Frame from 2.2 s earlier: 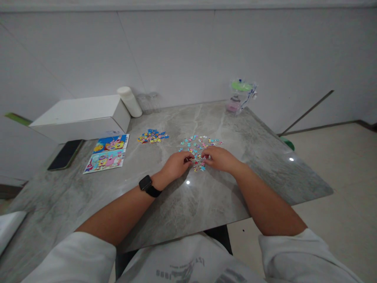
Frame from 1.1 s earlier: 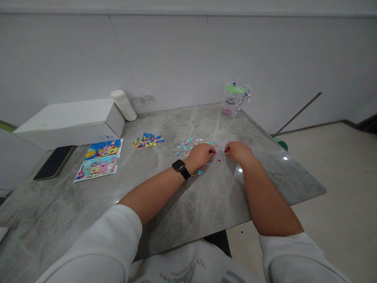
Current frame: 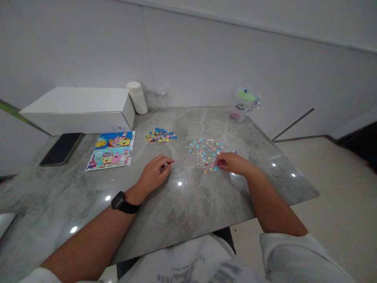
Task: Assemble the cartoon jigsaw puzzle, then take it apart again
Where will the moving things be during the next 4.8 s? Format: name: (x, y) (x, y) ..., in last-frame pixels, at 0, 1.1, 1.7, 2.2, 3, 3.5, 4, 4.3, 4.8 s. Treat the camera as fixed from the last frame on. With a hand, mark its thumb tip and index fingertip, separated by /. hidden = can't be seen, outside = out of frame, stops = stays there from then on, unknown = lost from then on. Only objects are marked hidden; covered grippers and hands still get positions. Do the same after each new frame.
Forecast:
white and dark patterned puzzle piece: (197, 165) (196, 166) (176, 159) (170, 162) (170, 169) (168, 173) stops
left hand: (170, 165)/(174, 164) (167, 164)/(172, 163) (164, 157)/(166, 156) (164, 164)/(165, 165) (169, 170)/(169, 163) (166, 175)/(167, 171) (164, 176)/(165, 173) (165, 175)/(165, 172) (159, 164)/(161, 162)
right hand: (222, 166)/(217, 167) (199, 166)/(198, 165) (177, 159)/(177, 158) (175, 161)/(173, 160) (170, 164)/(171, 160) (174, 162)/(171, 158) (199, 139)/(197, 136) (205, 139)/(203, 136) (195, 145)/(195, 144)

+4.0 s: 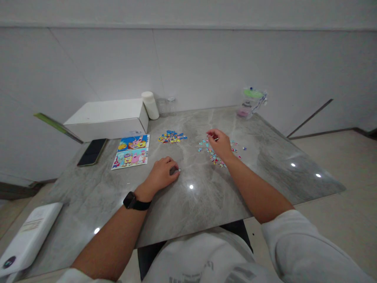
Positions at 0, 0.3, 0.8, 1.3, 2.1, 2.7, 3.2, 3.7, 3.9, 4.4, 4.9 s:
turquoise puzzle piece: hidden hidden hidden (182, 153) (180, 163) (178, 159) (176, 156) (175, 155) (175, 156) (165, 155) (163, 154)
left hand: (178, 173)/(178, 170) (178, 172)/(178, 169) (173, 161)/(174, 160) (172, 161)/(174, 158) (173, 161)/(175, 158) (175, 159)/(175, 160) (175, 158)/(175, 161) (174, 158)/(173, 158) (175, 160)/(175, 154) (165, 156)/(163, 154) (163, 156)/(164, 153)
right hand: (208, 137)/(205, 135) (214, 137)/(211, 135) (204, 144)/(204, 143) (185, 153)/(182, 153) (183, 162)/(181, 161) (180, 160)/(180, 159) (176, 157)/(176, 153) (175, 156)/(176, 150) (175, 157)/(176, 151) (188, 133)/(189, 127) (203, 123)/(202, 119)

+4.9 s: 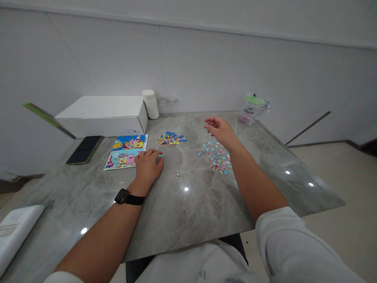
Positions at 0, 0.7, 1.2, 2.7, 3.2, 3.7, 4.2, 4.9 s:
turquoise puzzle piece: hidden hidden (215, 143) (194, 139) (186, 149) (185, 153) stops
left hand: (161, 159)/(162, 155) (163, 158)/(165, 154) (170, 161)/(173, 157) (154, 152)/(152, 144) (163, 162)/(163, 154) (166, 163)/(166, 157) (166, 163)/(166, 156) (174, 167)/(177, 167)
right hand: (205, 126)/(205, 123) (216, 127)/(216, 127) (219, 144)/(218, 142) (194, 141)/(197, 138) (189, 150)/(187, 149) (185, 155)/(185, 153) (186, 153)/(184, 153) (226, 128)/(226, 120)

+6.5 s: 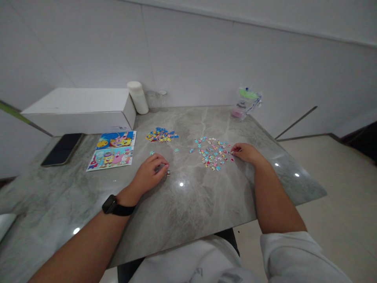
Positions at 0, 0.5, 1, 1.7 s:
purple and white puzzle piece: (231, 153) (191, 150) (160, 157) (142, 171)
left hand: (167, 166)/(168, 168) (167, 167)/(170, 167) (163, 159)/(163, 158) (142, 167)/(141, 171)
right hand: (234, 154)/(232, 153) (192, 151)/(195, 149) (165, 156)/(170, 156) (169, 161)/(169, 161)

